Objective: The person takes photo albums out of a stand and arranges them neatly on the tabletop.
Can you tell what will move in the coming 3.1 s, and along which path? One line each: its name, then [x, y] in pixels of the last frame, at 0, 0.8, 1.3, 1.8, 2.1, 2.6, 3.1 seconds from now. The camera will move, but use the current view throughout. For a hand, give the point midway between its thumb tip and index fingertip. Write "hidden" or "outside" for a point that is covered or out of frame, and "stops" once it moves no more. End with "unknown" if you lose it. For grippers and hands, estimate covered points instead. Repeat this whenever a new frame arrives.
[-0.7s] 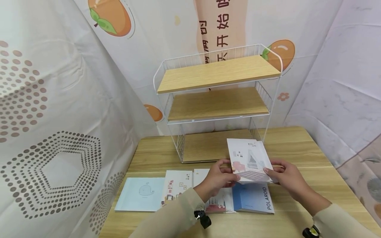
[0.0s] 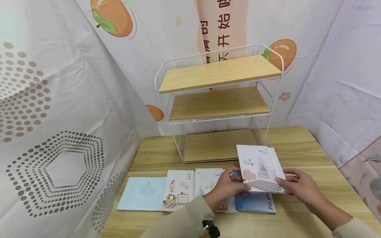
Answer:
stack of white illustrated photo albums: [262, 169] [278, 180] [287, 187] [295, 190] stops
left hand: [246, 182] [264, 192] [273, 200] [281, 203] [280, 202] [280, 201] [277, 200]
right hand: [280, 177] [300, 188] [309, 195] [316, 198] [316, 200] [318, 203] [318, 204]

